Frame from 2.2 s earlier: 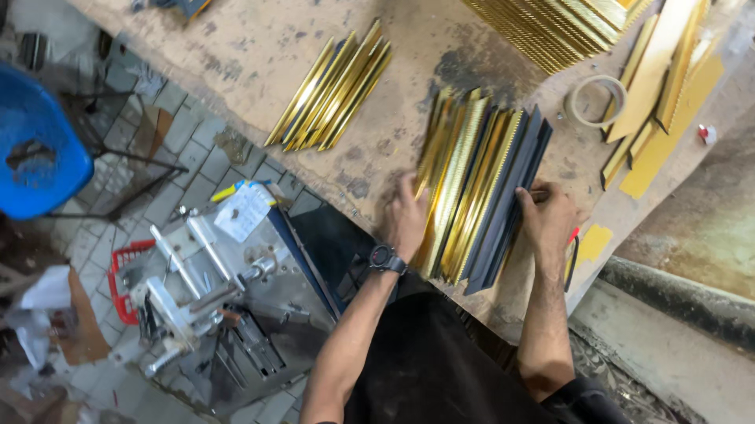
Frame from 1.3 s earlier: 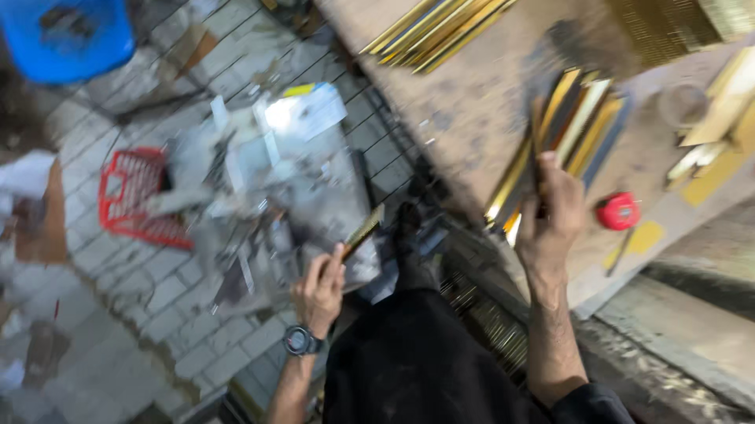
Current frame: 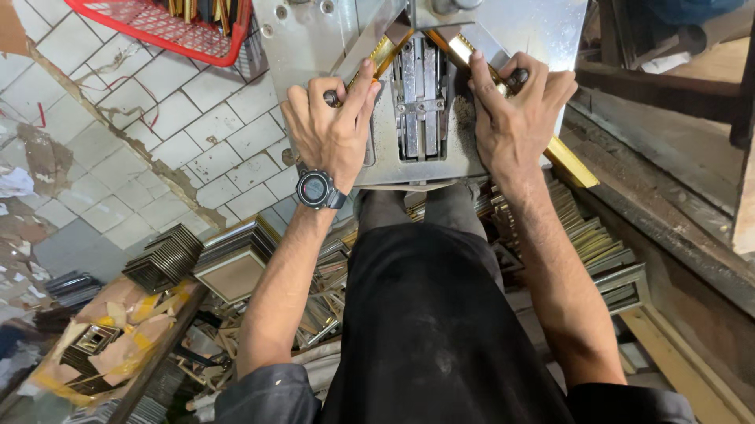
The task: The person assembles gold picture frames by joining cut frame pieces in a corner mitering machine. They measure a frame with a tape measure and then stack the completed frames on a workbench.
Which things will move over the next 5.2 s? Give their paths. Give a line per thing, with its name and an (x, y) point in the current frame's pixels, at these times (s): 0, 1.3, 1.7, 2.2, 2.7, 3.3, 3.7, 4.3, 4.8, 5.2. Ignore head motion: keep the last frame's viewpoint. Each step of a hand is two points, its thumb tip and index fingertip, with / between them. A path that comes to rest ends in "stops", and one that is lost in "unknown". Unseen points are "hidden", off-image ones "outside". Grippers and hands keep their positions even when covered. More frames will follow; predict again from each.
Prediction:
short gold frame strip: (373, 64) (378, 49) (381, 88) hidden hidden hidden hidden hidden hidden hidden
long gold frame strip: (514, 108) (542, 104) (546, 155) outside outside outside outside hidden hidden hidden
short gold frame strip: hidden hidden hidden hidden outside outside (389, 99) (384, 40) (386, 35) (395, 33)
long gold frame strip: hidden hidden hidden hidden outside outside (610, 186) (532, 86) (538, 84) (538, 82)
left hand: (374, 87)/(368, 60) (378, 72)/(379, 45) (366, 90)/(362, 70) (500, 225)/(511, 224) outside outside (376, 142)/(383, 109) (384, 75)/(379, 44) (389, 63)/(385, 32) (390, 60)/(389, 31)
right hand: (486, 79)/(478, 55) (490, 69)/(480, 38) (462, 103)/(467, 62) outside outside outside (578, 183)/(574, 158) (505, 55)/(496, 29) (529, 54)/(500, 24) (496, 52)/(495, 22)

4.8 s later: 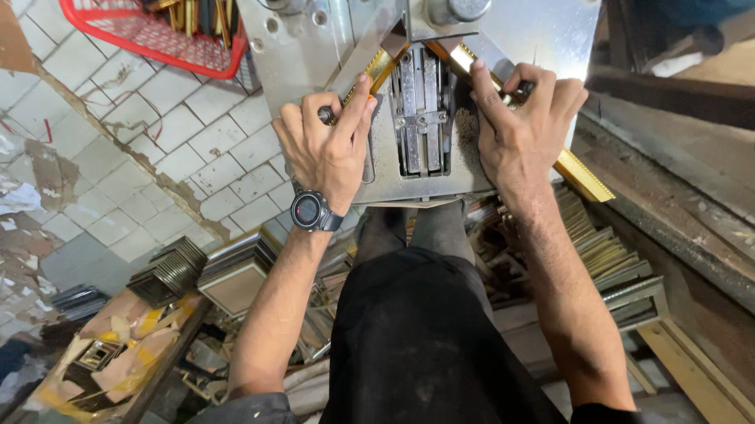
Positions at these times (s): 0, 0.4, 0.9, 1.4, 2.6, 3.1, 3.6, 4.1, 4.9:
short gold frame strip: hidden hidden hidden hidden outside outside (598, 231) (458, 110) (434, 80)
long gold frame strip: hidden hidden hidden hidden outside outside (457, 378) (437, 278) (407, 230)
short gold frame strip: (368, 80) (376, 80) (365, 87) (365, 92) hidden (352, 386) (242, 381) (304, 267) (292, 263)
long gold frame strip: (521, 122) (520, 122) (511, 128) (511, 133) (426, 236) (498, 378) (340, 318) (317, 131) (307, 136)
left hand: (373, 105)/(367, 78) (373, 104)/(370, 78) (370, 108)/(373, 83) (372, 111)/(369, 87) (431, 211)/(403, 231) (497, 351)/(468, 337) (330, 309)/(311, 305) (324, 139)/(325, 111) (345, 103)/(336, 77)
right hand: (512, 93)/(482, 66) (478, 93)/(474, 67) (489, 93)/(468, 69) (468, 96)/(467, 67) outside (545, 308)/(538, 295) (581, 232)/(598, 210) (484, 119)/(490, 99) (476, 99)/(452, 66)

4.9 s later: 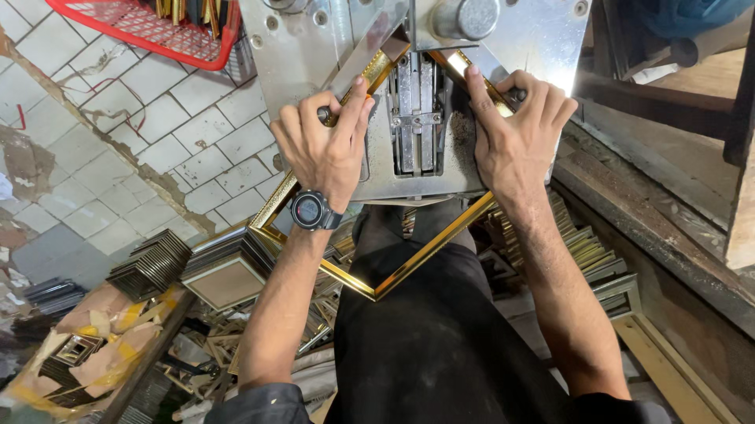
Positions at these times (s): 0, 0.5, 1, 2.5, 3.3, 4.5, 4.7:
short gold frame strip: (481, 90) (475, 98) (474, 97) (226, 240) (325, 282) (319, 265) (321, 262)
long gold frame strip: (448, 233) (446, 254) (443, 251) (335, 173) (332, 157) (335, 140) (340, 136)
short gold frame strip: (311, 261) (311, 283) (312, 280) (449, 251) (481, 115) (474, 91) (478, 89)
long gold frame strip: (328, 134) (329, 148) (325, 148) (339, 298) (456, 248) (453, 233) (454, 233)
left hand: (369, 103)/(364, 78) (376, 111)/(351, 80) (371, 109)/(369, 89) (240, 293)/(248, 285) (423, 70)/(397, 67) (383, 105)/(375, 83) (383, 102)/(376, 81)
right hand: (494, 104)/(475, 72) (483, 110)/(478, 84) (484, 111)/(474, 82) (378, 187)/(389, 165) (480, 141)/(478, 116) (491, 110)/(483, 86) (490, 110)/(482, 85)

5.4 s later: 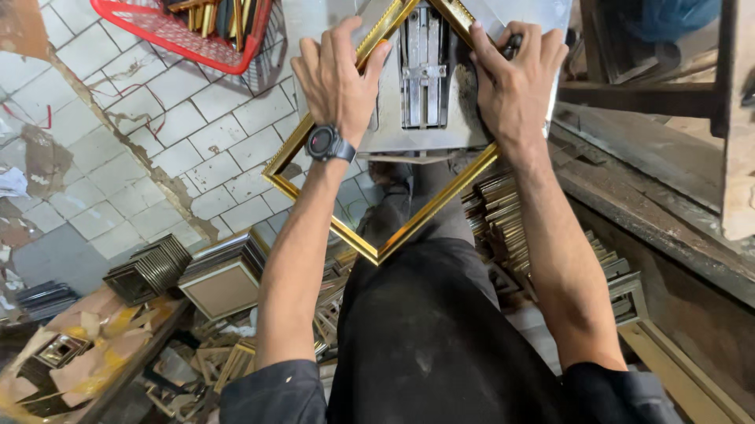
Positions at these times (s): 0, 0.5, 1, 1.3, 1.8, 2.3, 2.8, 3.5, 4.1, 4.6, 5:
short gold frame strip: (321, 217) (314, 236) (316, 225) (320, 233) (325, 285) outside outside outside outside outside hidden
long gold frame strip: (340, 85) (333, 108) (335, 100) (330, 106) (388, 148) outside hidden hidden hidden hidden hidden
short gold frame strip: (478, 41) (471, 64) (475, 59) (472, 65) (525, 157) hidden hidden hidden hidden hidden hidden
long gold frame strip: (453, 188) (445, 209) (444, 199) (439, 208) (433, 272) outside outside outside hidden hidden hidden
left hand: (386, 50)/(359, 29) (381, 67)/(376, 45) (379, 57)/(376, 41) (379, 69)/(367, 37) (327, 198)/(293, 202) (481, 78)/(469, 48) (455, 95)/(446, 68) (451, 85)/(445, 65) (461, 89)/(454, 66) (459, 95)/(454, 71) (462, 101)/(452, 78)
right hand: (479, 61)/(476, 40) (480, 75)/(469, 48) (479, 74)/(466, 41) (466, 83)/(461, 59) (469, 262)/(457, 241) outside outside outside outside unknown

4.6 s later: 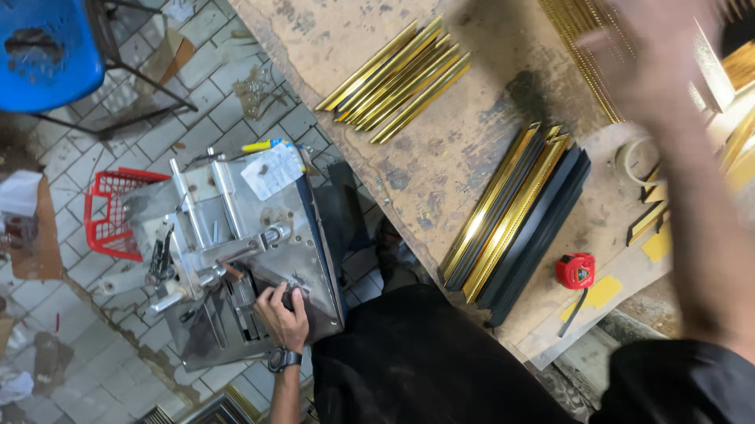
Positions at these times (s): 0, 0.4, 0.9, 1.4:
short gold frame strip: hidden (390, 77) (412, 104) (370, 282)
left hand: (298, 289)/(282, 282) (300, 293)/(281, 288) (295, 293)/(276, 288) (350, 278)/(367, 275)

